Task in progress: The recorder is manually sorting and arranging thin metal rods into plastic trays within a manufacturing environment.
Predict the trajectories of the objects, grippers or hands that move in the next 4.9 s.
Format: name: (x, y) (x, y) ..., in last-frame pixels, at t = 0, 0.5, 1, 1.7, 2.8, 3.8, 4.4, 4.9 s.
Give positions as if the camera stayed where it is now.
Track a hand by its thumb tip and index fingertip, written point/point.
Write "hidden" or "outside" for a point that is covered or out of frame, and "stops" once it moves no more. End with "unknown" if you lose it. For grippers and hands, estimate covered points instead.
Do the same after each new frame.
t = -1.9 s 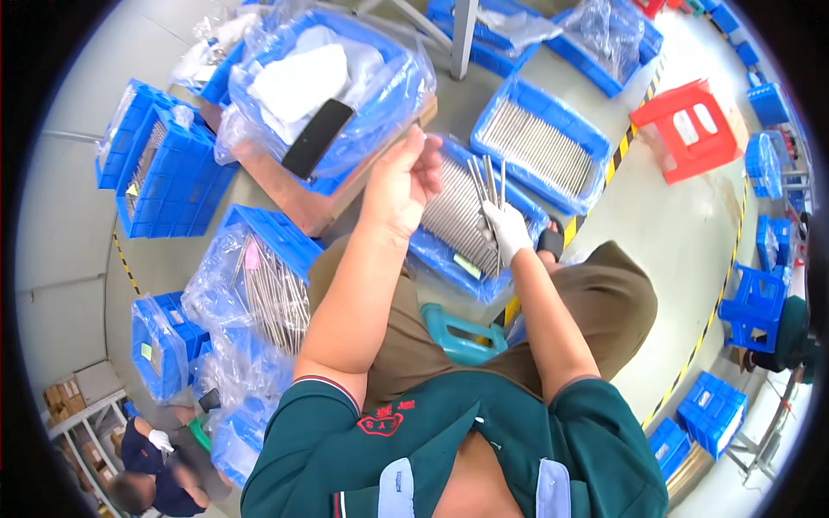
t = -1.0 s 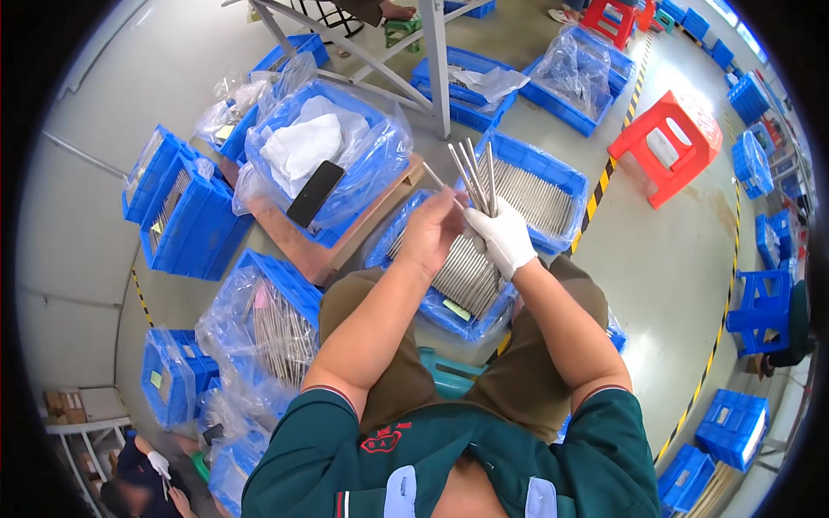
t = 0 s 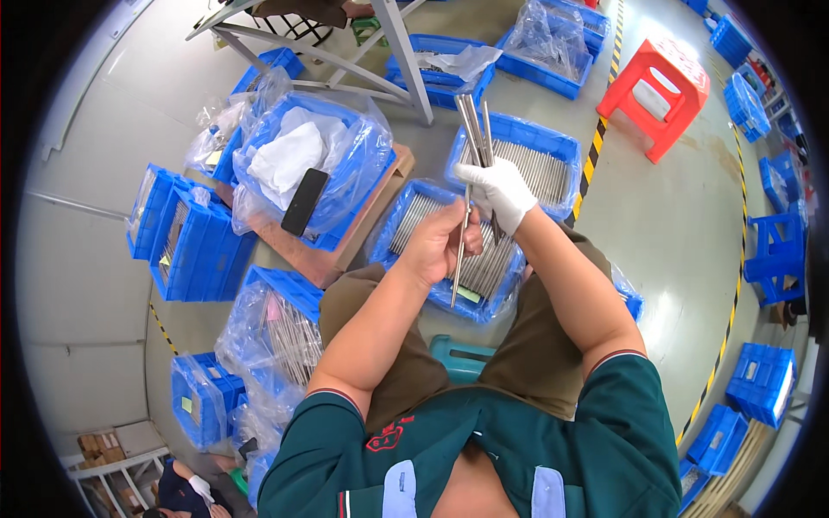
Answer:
bunch of thin metal rods: (482, 166) (563, 135) (465, 173) (464, 200) (455, 191) (531, 137) (450, 207) (444, 207)
left hand: (459, 201)/(474, 219) (450, 223)/(457, 242) (468, 222)/(475, 238) (379, 169)/(400, 171) (425, 185)/(440, 186) (461, 222)/(473, 243) (447, 210)/(463, 223) (385, 172)/(406, 173)
right hand: (459, 167)/(472, 178) (549, 110)/(554, 128) (440, 171)/(450, 183) (447, 207)/(452, 209) (436, 190)/(443, 198) (524, 104)/(524, 123) (438, 172)/(447, 193) (453, 204)/(455, 214)

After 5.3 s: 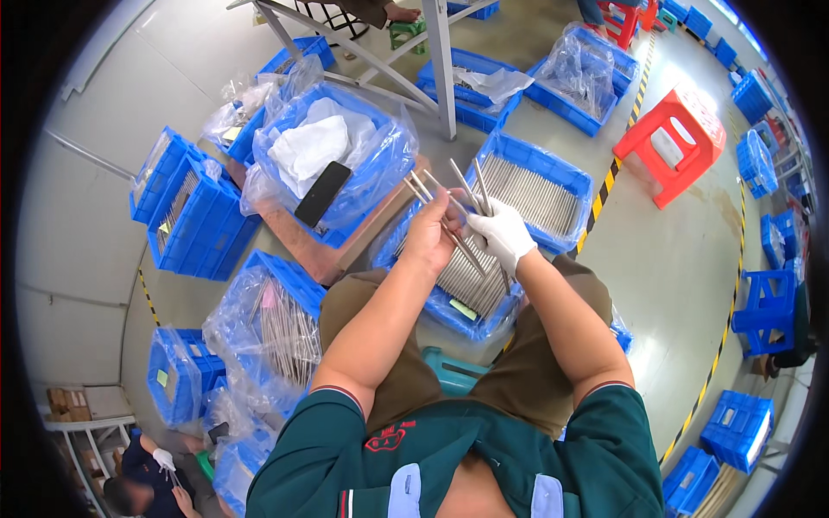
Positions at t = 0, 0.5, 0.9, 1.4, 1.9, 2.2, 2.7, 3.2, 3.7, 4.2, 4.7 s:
bunch of thin metal rods: (466, 223) (468, 225) (464, 238) (485, 266) (467, 252) (452, 236) (443, 225) (439, 232) (443, 226) (447, 229) (451, 223)
left hand: (439, 188)/(458, 193) (459, 205)/(472, 211) (456, 206)/(469, 225) (492, 244)/(500, 269) (466, 219)/(481, 238) (449, 203)/(460, 212) (429, 187)/(447, 192) (432, 190)/(443, 201) (440, 190)/(455, 193) (451, 199)/(466, 203) (454, 200)/(465, 205)
right hand: (470, 217)/(461, 206) (469, 207)/(465, 196) (484, 183)/(479, 195) (541, 146)/(538, 161) (466, 197)/(468, 219) (473, 196)/(476, 217) (467, 223)/(468, 230) (470, 221)/(466, 233) (471, 219)/(470, 233) (468, 213)/(465, 226) (471, 200)/(465, 221)

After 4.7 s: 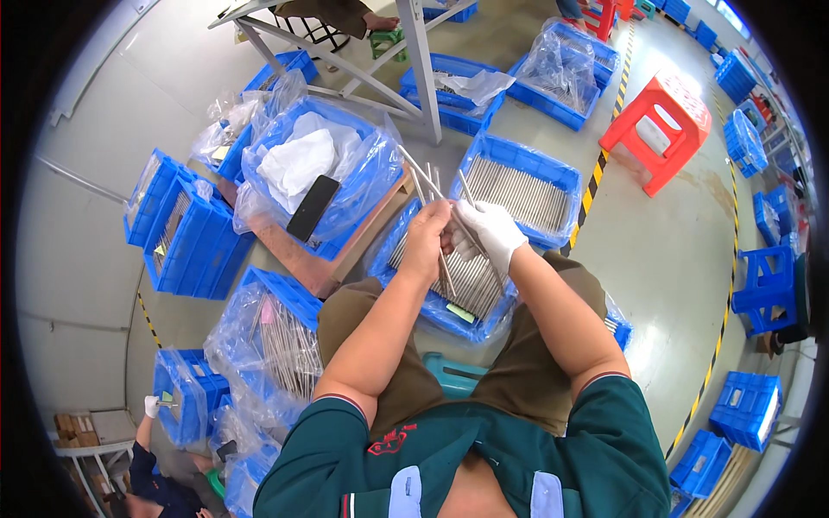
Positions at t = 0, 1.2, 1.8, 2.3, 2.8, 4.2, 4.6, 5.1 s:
bunch of thin metal rods: (442, 227) (471, 266) (450, 254) (430, 233) (435, 236) (458, 254) (457, 259) (470, 266)
left hand: (444, 203)/(454, 208) (479, 244)/(482, 267) (453, 219)/(464, 235) (415, 192)/(434, 198) (426, 200)/(439, 208) (469, 229)/(477, 244) (458, 227)/(470, 245) (471, 236)/(483, 254)
right hand: (460, 202)/(456, 223) (535, 138)/(531, 156) (451, 200)/(457, 223) (449, 226)/(436, 217) (451, 208)/(440, 220) (465, 179)/(465, 200) (513, 164)/(513, 181) (464, 216)/(479, 246)

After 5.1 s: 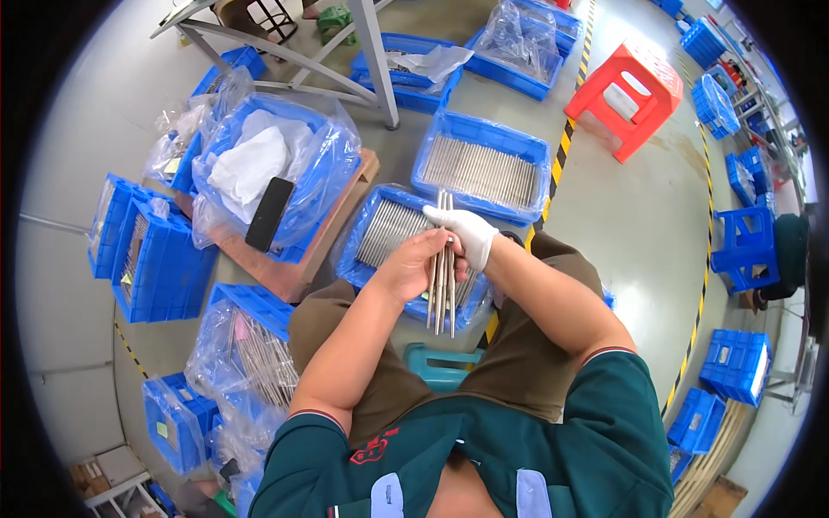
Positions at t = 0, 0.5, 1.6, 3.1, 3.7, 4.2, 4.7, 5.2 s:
bunch of thin metal rods: (443, 262) (537, 159) (528, 187) hidden hidden hidden hidden hidden
bunch of thin metal rods: hidden hidden (473, 185) (483, 259) (451, 262) (445, 252) (431, 252) (364, 280)
small metal ring gauge: hidden (414, 225) (397, 214) (392, 204) (356, 217) (358, 217) (351, 201) hidden
left hand: (441, 231)/(456, 249) (406, 218)/(422, 234) (388, 205)/(408, 226) (377, 197)/(400, 212) (340, 211)/(367, 221) (343, 211)/(370, 223) (339, 199)/(359, 207) (323, 189)/(343, 191)
right hand: (431, 207)/(450, 238) (536, 124)/(535, 137) (527, 181)/(526, 186) (473, 273)/(478, 267) (448, 277)/(455, 277) (457, 271)/(461, 273) (440, 252)/(441, 270) (443, 224)/(447, 228)

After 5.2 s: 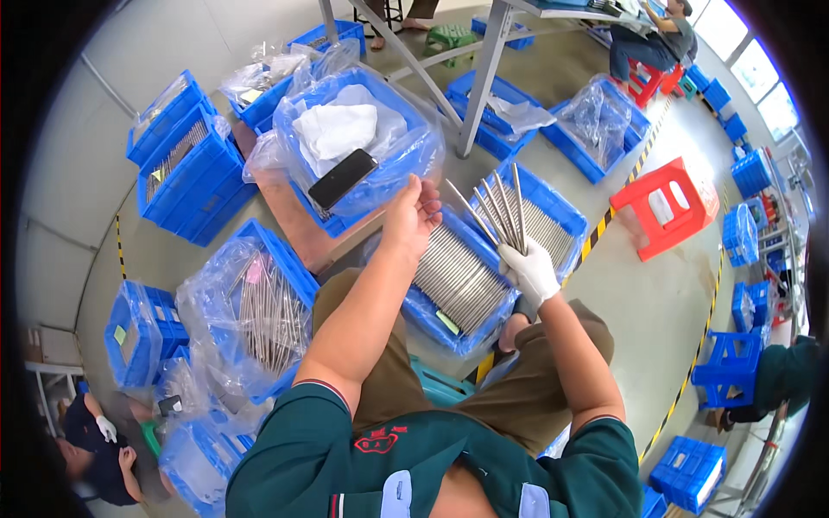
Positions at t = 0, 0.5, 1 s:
bunch of thin metal rods: (510, 240) (546, 232) (564, 224)
left hand: (413, 176)/(428, 186) (446, 179)/(461, 189) (467, 193)/(477, 201)
right hand: (503, 248)/(503, 253) (498, 238)/(494, 241) (496, 229)/(495, 228)

